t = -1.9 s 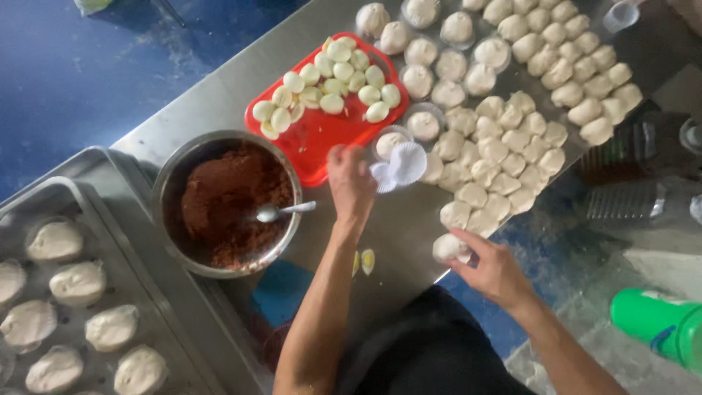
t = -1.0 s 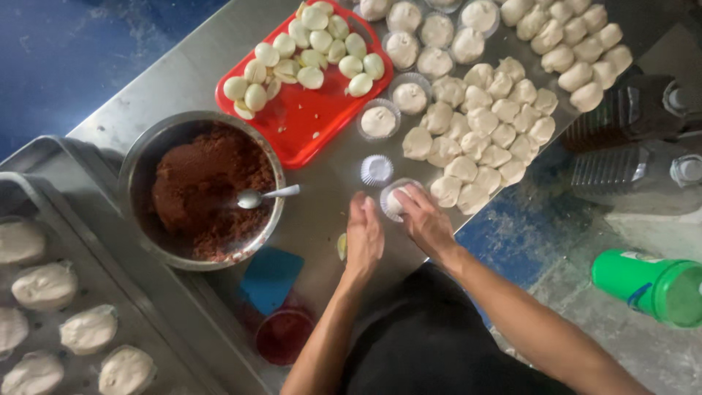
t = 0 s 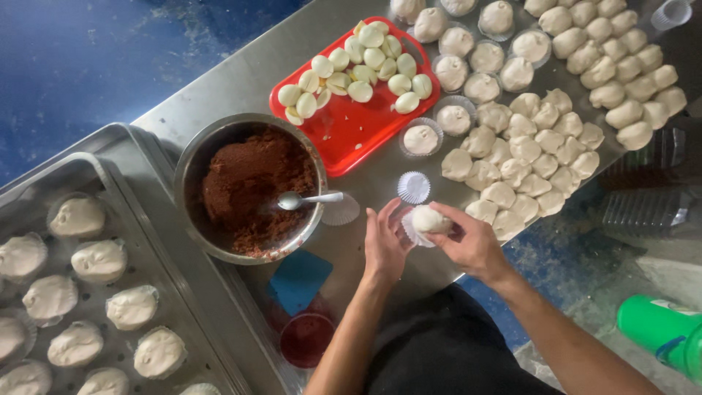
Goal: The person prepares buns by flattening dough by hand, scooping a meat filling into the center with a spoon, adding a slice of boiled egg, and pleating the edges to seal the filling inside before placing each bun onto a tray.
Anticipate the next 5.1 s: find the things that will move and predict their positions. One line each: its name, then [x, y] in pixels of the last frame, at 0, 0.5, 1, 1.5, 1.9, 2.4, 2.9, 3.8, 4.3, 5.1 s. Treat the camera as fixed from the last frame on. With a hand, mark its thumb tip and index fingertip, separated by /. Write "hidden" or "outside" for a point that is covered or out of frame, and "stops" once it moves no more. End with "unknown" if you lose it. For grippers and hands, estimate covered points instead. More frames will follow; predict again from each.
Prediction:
white filled bun: [430, 219] [387, 160] [382, 168] stops
white bun dough: [456, 165] [456, 165] [451, 161] [359, 272] [350, 307] [339, 348] [295, 313] [273, 284] [245, 272] [264, 291]
metal spoon: [308, 200] [308, 200] [308, 200] [308, 200] [308, 200] [308, 200] [290, 191] [294, 219] [289, 225] [294, 232]
white paper liner: [419, 227] [385, 165] [382, 172] stops
scoop of meat filling: hidden hidden hidden hidden hidden hidden hidden [261, 233] [232, 274] [259, 292]
left hand: [368, 209]/[401, 198] [343, 233]/[370, 223] [353, 229]/[385, 226] [289, 244]/[320, 196] [267, 276]/[307, 221] [334, 366]/[342, 353] [269, 322]/[284, 301] [252, 289]/[264, 271] [213, 279]/[224, 259] [244, 298]/[251, 276]
right hand: [428, 234]/[430, 204] [391, 170]/[397, 146] [449, 171]/[457, 161] [346, 270]/[338, 208] [299, 318]/[288, 247] [331, 311]/[322, 302] [291, 203]/[297, 198] [303, 219]/[296, 219] [309, 234]/[291, 222] [303, 234]/[298, 232]

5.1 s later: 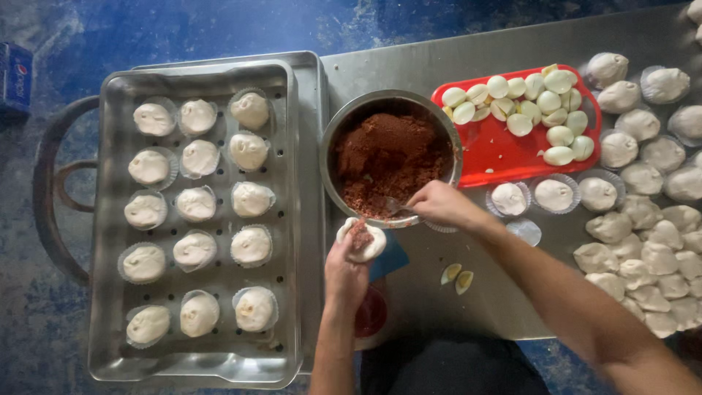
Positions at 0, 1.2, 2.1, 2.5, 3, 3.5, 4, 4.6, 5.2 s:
white bun dough: [361, 239] [385, 213] [394, 243] [418, 266] [435, 260] [442, 258] [452, 266] [446, 260] [458, 273]
metal spoon: [401, 206] [439, 209] [457, 193] stops
boiled egg wedge: [464, 282] [464, 282] [464, 282] [464, 269] [459, 263] [451, 259] [456, 268] [453, 262] [462, 277]
scoop of meat filling: [360, 237] [382, 209] [394, 243] [417, 265] [433, 258] [443, 251] [456, 258] hidden hidden
left hand: [348, 234]/[359, 220] [388, 214]/[384, 197] [386, 236]/[398, 227] [405, 256]/[418, 250] [442, 267]/[441, 245] [448, 263]/[443, 243] [458, 276]/[455, 245] [443, 274]/[439, 238] [454, 282]/[460, 251]
right hand: [415, 211]/[406, 208] [460, 241]/[450, 215] [495, 211]/[494, 195] [461, 278]/[467, 266] [457, 274]/[455, 249] [467, 280]/[458, 254] [480, 284]/[475, 270] [480, 280]/[478, 264] [489, 281]/[491, 245]

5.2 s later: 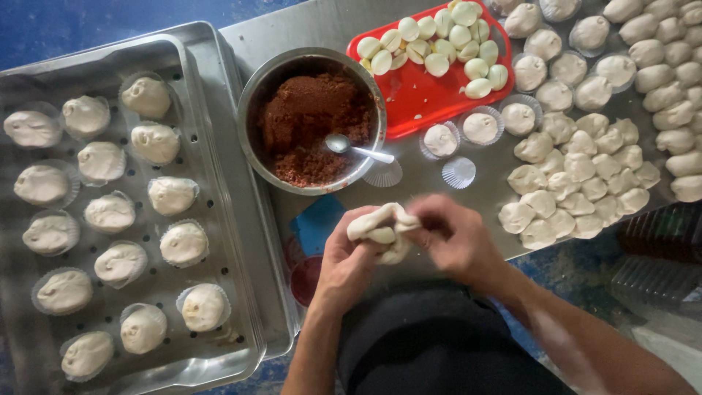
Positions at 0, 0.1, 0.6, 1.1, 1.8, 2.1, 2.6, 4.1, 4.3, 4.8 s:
white bun dough: [383, 232] [387, 232] [390, 233] [377, 224] [379, 212] [355, 243] [368, 245] [373, 247] [386, 236] [448, 183]
left hand: [381, 241]/[383, 209] [383, 244]/[388, 210] [387, 240]/[394, 214] [363, 228]/[364, 197] [351, 232]/[361, 200] [345, 283]/[340, 215] [351, 266]/[374, 220] [331, 217]/[383, 222] [359, 214]/[391, 213] [414, 211]/[416, 210]
right hand: [410, 233]/[408, 197] [409, 230]/[396, 202] [405, 235]/[400, 216] [395, 229]/[398, 216] [387, 231]/[386, 214] [386, 252]/[375, 230] [395, 253]/[383, 230] [383, 265]/[369, 241] [399, 271]/[397, 221] [466, 191]/[465, 166]

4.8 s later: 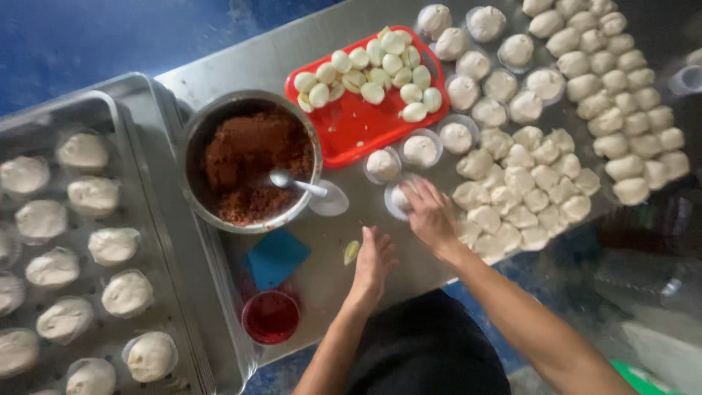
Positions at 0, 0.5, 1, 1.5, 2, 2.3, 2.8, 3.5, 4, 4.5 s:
white bun dough: [403, 197] [412, 221] [434, 231] [433, 187] stops
white bun dough: [475, 165] [475, 165] [475, 165] [470, 166] [461, 221] [456, 227] [375, 277] [274, 295] [262, 245] [264, 227]
metal spoon: [297, 184] [297, 184] [297, 184] [297, 184] [297, 184] [297, 184] [297, 184] [277, 183] [264, 188] [265, 196]
white paper liner: [397, 201] [402, 221] [393, 198] stops
white paper liner: hidden [401, 227] [418, 209] [434, 191] stops
left hand: [363, 231]/[373, 229] [385, 222]/[390, 211] [448, 216]/[450, 204] [512, 251]/[521, 230] [417, 179]/[448, 162] [414, 170]/[448, 137] [317, 229]/[354, 195] [259, 295]/[269, 281] [246, 248]/[252, 237] [226, 229]/[244, 211]
right hand: [411, 206]/[404, 184] [422, 229]/[413, 212] [445, 234]/[437, 212] [469, 166]/[476, 151] [485, 202]/[474, 194] [477, 201]/[478, 123] [383, 245]/[364, 205] [282, 188]/[294, 180] [272, 195]/[266, 190] [291, 198]/[276, 191]

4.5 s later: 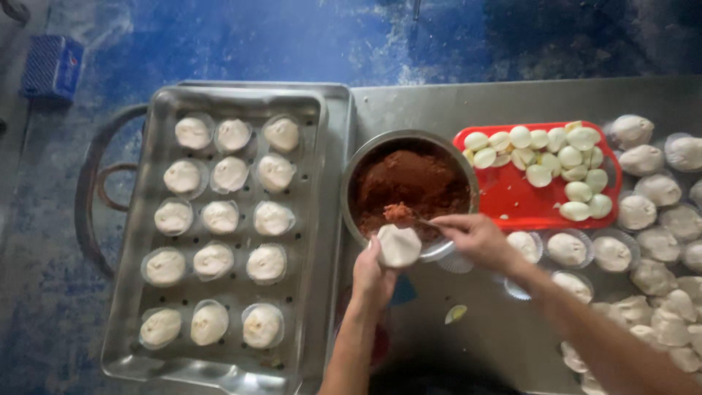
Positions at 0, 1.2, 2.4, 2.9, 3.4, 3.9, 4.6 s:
white bun dough: [398, 246] [422, 244] [444, 299] [459, 299] [474, 313] [470, 314] [487, 309]
metal spoon: [421, 222] [454, 224] [448, 214] stops
boiled egg wedge: [455, 314] [455, 314] [469, 296] [471, 302] [470, 305] [461, 311] [475, 304]
scoop of meat filling: [397, 213] [417, 241] [442, 297] [450, 302] [460, 307] hidden hidden
left hand: [374, 235]/[392, 226] [413, 245]/[413, 229] [426, 285]/[437, 275] [447, 290]/[453, 276] [474, 315]/[469, 290] [480, 321]/[473, 291] [479, 321]/[477, 286]
right hand: [444, 233]/[431, 221] [476, 245]/[469, 228] [474, 302]/[472, 289] [472, 307]/[471, 298] [492, 304]/[492, 290] [485, 322]/[478, 308] [509, 322]/[506, 308]

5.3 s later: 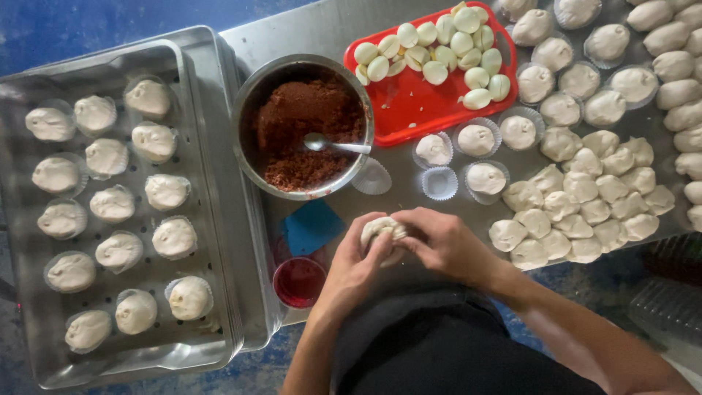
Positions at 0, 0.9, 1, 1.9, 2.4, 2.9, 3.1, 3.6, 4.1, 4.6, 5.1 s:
white bun dough: [384, 238] [376, 225] [378, 224] [366, 238] [380, 255] [385, 249] [385, 248] [398, 258] [457, 208] [427, 204] [550, 159]
white paper liner: [439, 183] [439, 183] [439, 183] [439, 183] [439, 183] [439, 183] [439, 183] [439, 183] [439, 183] [441, 199] [442, 213]
left hand: [389, 239]/[387, 219] [369, 225]/[370, 202] [373, 227]/[371, 201] [365, 267]/[357, 208] [361, 259]/[388, 232] [353, 235]/[380, 216] [355, 239]/[387, 222] [387, 247]/[394, 229] [390, 214]/[398, 208] [394, 185]/[425, 190] [414, 198]/[425, 201]
right hand: [401, 239]/[393, 218] [396, 236]/[392, 215] [393, 239]/[384, 209] [391, 243]/[381, 224] [402, 264]/[397, 247] [407, 257]/[403, 246] [407, 252]/[404, 239] [406, 267]/[402, 256] [456, 222]/[460, 194] [427, 216]/[422, 194] [534, 170]/[562, 153]

